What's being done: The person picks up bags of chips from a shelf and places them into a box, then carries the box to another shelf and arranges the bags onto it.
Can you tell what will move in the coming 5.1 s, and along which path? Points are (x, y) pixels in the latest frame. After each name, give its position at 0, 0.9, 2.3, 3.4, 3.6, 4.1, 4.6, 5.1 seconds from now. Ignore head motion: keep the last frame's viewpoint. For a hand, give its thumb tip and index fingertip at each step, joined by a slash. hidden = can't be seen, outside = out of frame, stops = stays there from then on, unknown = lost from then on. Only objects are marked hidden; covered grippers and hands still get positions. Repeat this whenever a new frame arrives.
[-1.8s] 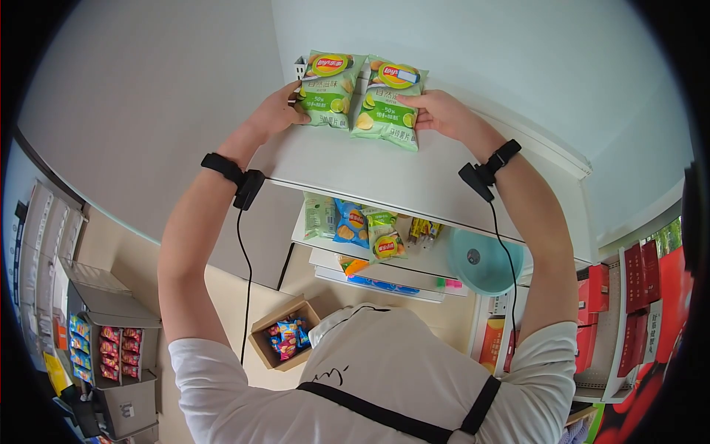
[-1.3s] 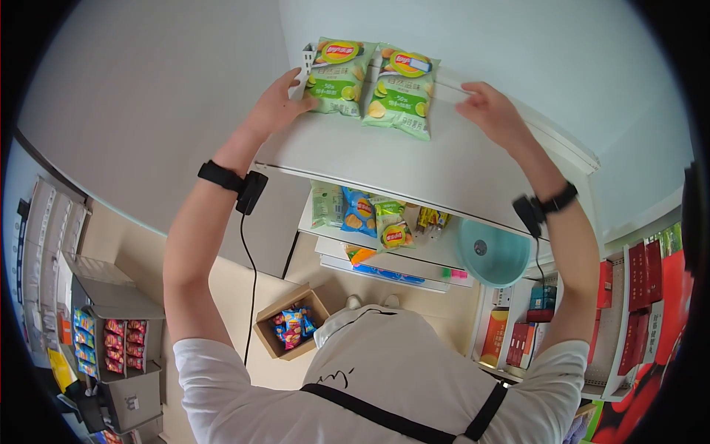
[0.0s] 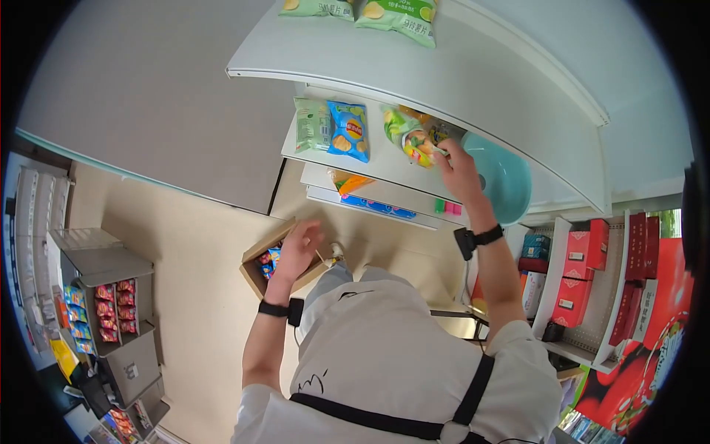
green Lay's chip bag: (410, 137) (367, 179) (537, 62) stops
blue Lay's chip bag: (279, 260) (279, 260) (279, 260) (279, 260) (279, 260) (279, 260) (276, 257) (255, 238)
pink Lay's chip bag: (278, 275) (278, 275) (278, 275) (278, 275) (278, 275) (278, 275) (279, 270) (257, 280)
left hand: (322, 240)/(320, 223) (359, 187)/(355, 160) (383, 233)/(396, 196) (331, 275)/(327, 266) (310, 295)/(306, 289) (277, 286)/(265, 280) (279, 279)/(271, 271) (248, 291)/(254, 271)
right hand: (433, 155)/(440, 151) (386, 188)/(382, 170) (554, 66)/(545, 68) (303, 212)/(292, 202) (309, 255)/(301, 246) (284, 257)/(289, 248) (278, 256)/(281, 250) (269, 244)/(266, 235)

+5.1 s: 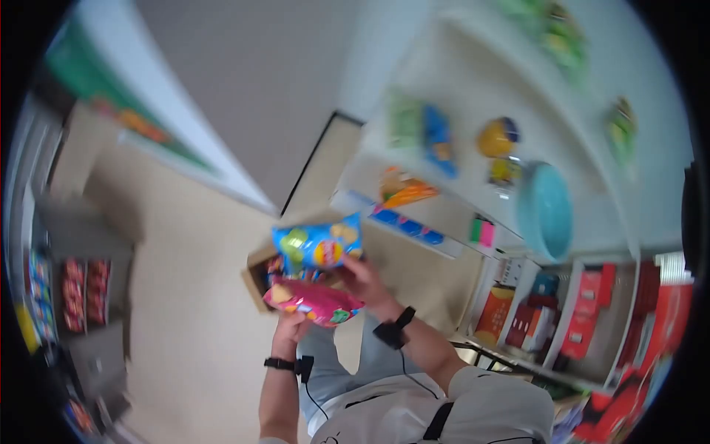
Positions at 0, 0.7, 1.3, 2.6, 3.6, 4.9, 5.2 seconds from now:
blue Lay's chip bag: (318, 244) (543, 248) (641, 192) (600, 104) (609, 90) (597, 92) (597, 92)
pink Lay's chip bag: (314, 301) (521, 293) (577, 269) (537, 232) hidden (440, 251) (408, 259)
left hand: (302, 314)/(306, 286) (526, 315)/(506, 261) (590, 286)/(567, 219) (541, 241)/(522, 199) unknown
right hand: (344, 256)/(336, 243) (562, 290)/(563, 244) (652, 214)/(646, 191) (614, 91)/(598, 73) (617, 91)/(604, 80) (496, 164)/(483, 149) (458, 151)/(443, 136)

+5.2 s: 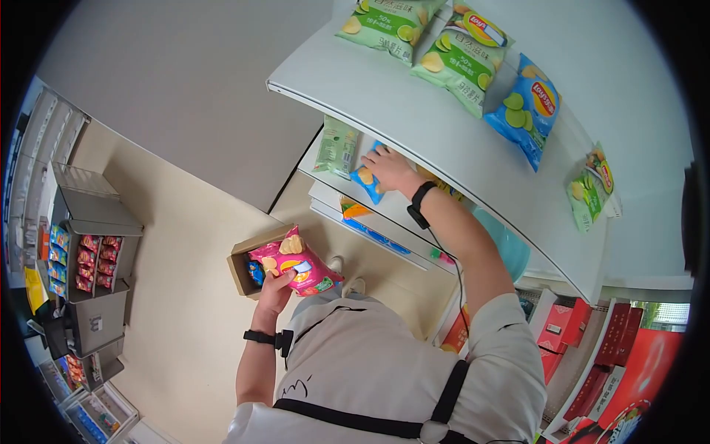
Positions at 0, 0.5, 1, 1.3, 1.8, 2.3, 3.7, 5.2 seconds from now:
blue Lay's chip bag: (372, 173) (370, 189) (459, 277) (575, 320) (587, 174) (576, 156) (587, 158) (570, 150)
pink Lay's chip bag: (294, 264) (319, 246) (420, 270) (454, 283) (438, 272) (428, 268) stops
left hand: (294, 270)/(292, 252) (313, 253)/(318, 227) (410, 271)/(426, 250) (448, 288)/(476, 256) (433, 282)/(450, 235) (424, 279)/(437, 232) stops
right hand: (379, 175)/(365, 161) (383, 203)/(379, 176) (446, 288)/(464, 258) (572, 330)/(586, 296) (592, 157)/(583, 148) (584, 143)/(570, 137) (530, 152)/(538, 136) (574, 174)/(583, 161)

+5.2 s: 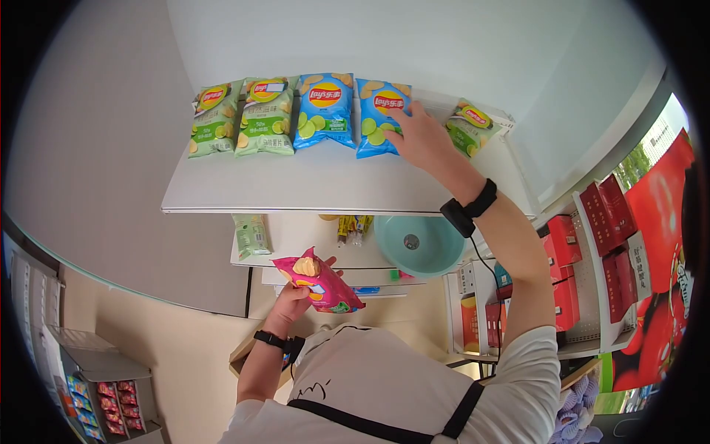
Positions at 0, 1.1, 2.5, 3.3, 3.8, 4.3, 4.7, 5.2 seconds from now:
green Lay's chip bag with label: (251, 235) (251, 235) (246, 230) (446, 273) (545, 238) (524, 146) (547, 153) (509, 125)
pink Lay's chip bag: (318, 282) (351, 272) (237, 323) (324, 292) (383, 252) (486, 134) (518, 148) (442, 79)
left hand: (309, 291)/(320, 254) (347, 271)/(349, 268) (229, 325)/(236, 320) (318, 307)/(321, 281) (383, 273)/(369, 235) (496, 122)/(489, 122) (525, 140)/(519, 141) (452, 70)/(444, 69)
right hand: (392, 132)/(395, 114) (393, 281)/(386, 256) (277, 238)/(272, 220) (428, 287)/(415, 262) (526, 246)/(511, 230) (530, 141)/(516, 135) (550, 148)/(538, 145) (513, 120)/(498, 118)

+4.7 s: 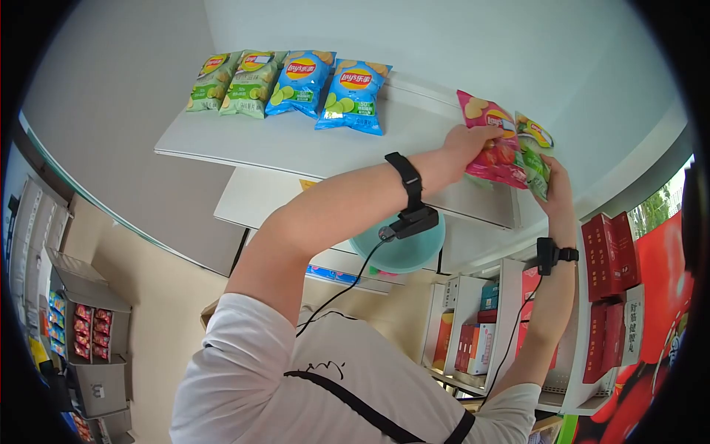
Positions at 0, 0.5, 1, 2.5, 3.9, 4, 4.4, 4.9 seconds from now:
green Lay's chip bag with label: (534, 155) (476, 107) (415, 106) (416, 102) (417, 99) stops
pink Lay's chip bag: (493, 140) (392, 51) (320, 44) (337, 60) (342, 67) (342, 67) (346, 70) (352, 74)
left hand: (499, 130)/(497, 134) (397, 39)/(401, 43) (319, 29)/(322, 35) (339, 49)/(345, 53) (346, 60)/(348, 61) (346, 61)/(348, 61) (348, 63)/(350, 64) (355, 69)/(357, 69)
right hand: (544, 154)/(531, 149) (490, 107)/(476, 106) (425, 100)/(421, 100) (419, 112)/(421, 106) (417, 112)/(421, 107) (418, 115)/(423, 109) (416, 112)/(421, 107) (418, 114)/(427, 109)

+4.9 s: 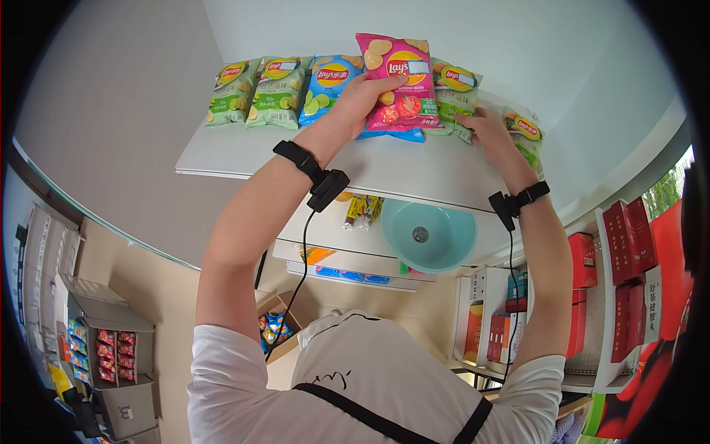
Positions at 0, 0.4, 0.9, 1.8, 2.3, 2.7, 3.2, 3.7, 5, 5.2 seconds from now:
green Lay's chip bag: (524, 138) (524, 138) (524, 138) (524, 138) (524, 138) (521, 147) (508, 120) (486, 123) (459, 124) (458, 124)
pink Lay's chip bag: (399, 82) (418, 91) (461, 110) (517, 129) (443, 93) (381, 50) (349, 58) (343, 56) stops
left hand: (406, 77)/(401, 76) (425, 88)/(421, 85) (467, 111)/(462, 103) (479, 136)/(475, 137) (432, 99)/(431, 96) (367, 46)/(373, 49) (338, 59)/(336, 61) (333, 61)/(329, 61) stops
right hand: (457, 119)/(462, 112) (469, 109)/(472, 97) (480, 134)/(476, 125) (529, 151)/(522, 141) (540, 148)/(548, 154) (520, 144)/(521, 152) (509, 121)/(507, 113) (491, 132)/(488, 113) (455, 152)/(473, 112) (452, 151)/(470, 114)

